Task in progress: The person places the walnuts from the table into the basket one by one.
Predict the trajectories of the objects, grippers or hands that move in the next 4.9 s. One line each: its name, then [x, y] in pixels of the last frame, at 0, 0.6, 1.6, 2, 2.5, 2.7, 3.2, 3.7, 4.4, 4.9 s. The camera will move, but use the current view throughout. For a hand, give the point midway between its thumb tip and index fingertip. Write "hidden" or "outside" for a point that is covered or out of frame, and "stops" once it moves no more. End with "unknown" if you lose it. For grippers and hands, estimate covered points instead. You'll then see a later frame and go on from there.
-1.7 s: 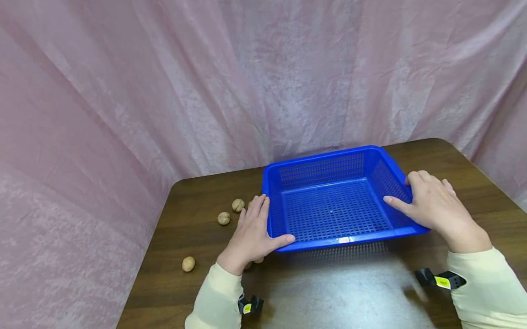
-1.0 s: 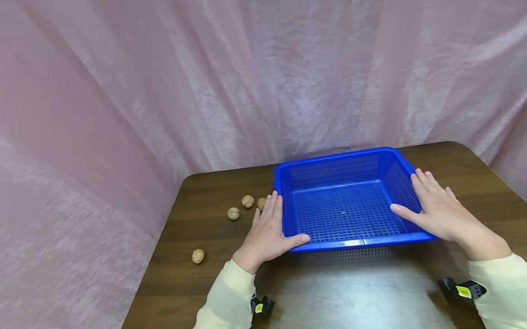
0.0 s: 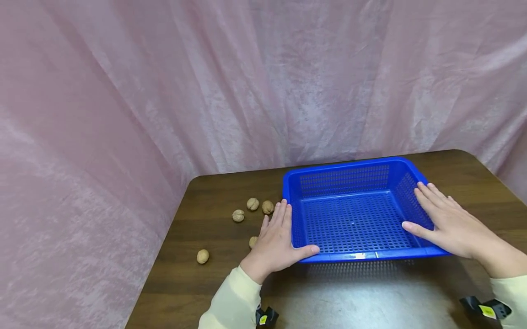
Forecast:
large dark brown walnut: hidden hidden [254, 255] [254, 257] [252, 245] [260, 236] [295, 204] [338, 174] [347, 184] [345, 200]
left hand: [301, 223] [293, 222] [254, 254] [256, 257] [255, 247] [262, 238] [297, 208] [339, 178] [347, 187] [344, 202]

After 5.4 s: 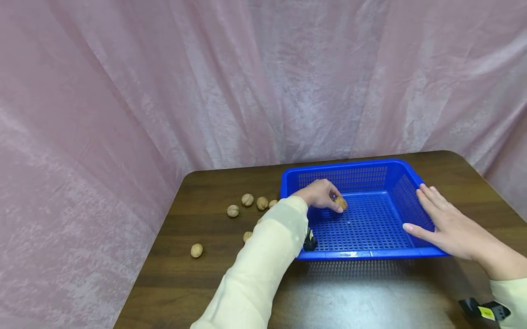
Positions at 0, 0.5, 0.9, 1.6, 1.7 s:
large dark brown walnut: [341, 204] [345, 207] [367, 211] stops
left hand: [338, 205] [336, 201] [336, 199] [344, 185] [344, 182]

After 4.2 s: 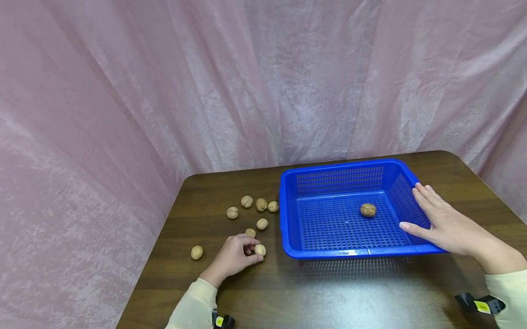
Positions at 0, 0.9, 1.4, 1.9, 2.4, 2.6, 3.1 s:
small pale walnut: [259, 250] [260, 228] [284, 208] [325, 188] [336, 178] [340, 173] [343, 181]
left hand: [260, 251] [260, 229] [285, 210] [324, 190] [335, 181] [339, 175] [342, 181]

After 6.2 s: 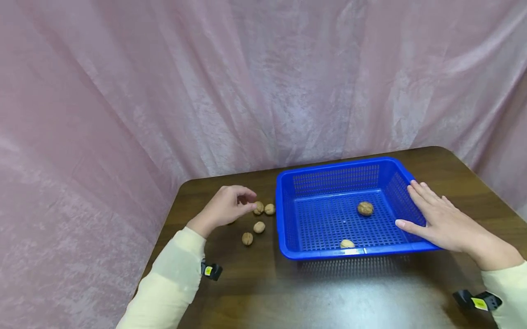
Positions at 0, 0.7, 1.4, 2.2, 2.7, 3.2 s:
smooth tan walnut: hidden [195, 259] [194, 258] [206, 247] [229, 230] [275, 192]
left hand: [256, 201] [202, 243] [198, 257] [210, 247] [233, 231] [278, 194]

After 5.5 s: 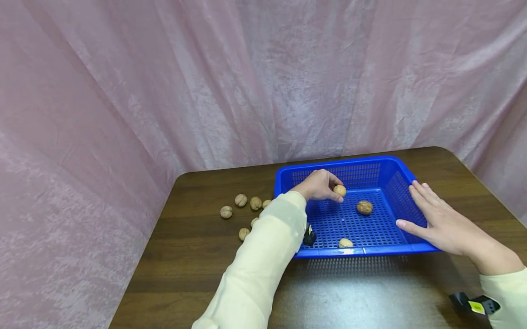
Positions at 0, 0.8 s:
smooth tan walnut: [339, 191] [354, 212]

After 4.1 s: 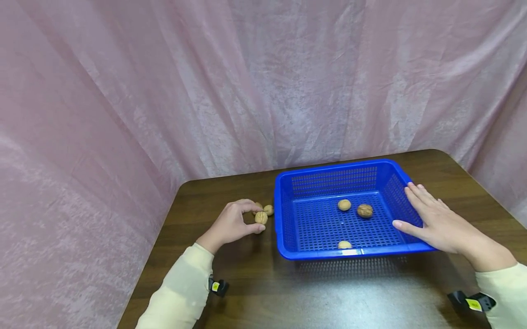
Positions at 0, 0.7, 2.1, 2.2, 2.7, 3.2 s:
wrinkled tan walnut: [261, 218] [312, 182] [336, 203] [336, 204] [333, 208] [332, 207]
left hand: [262, 219] [313, 184] [336, 206] [335, 207] [334, 204] [335, 179]

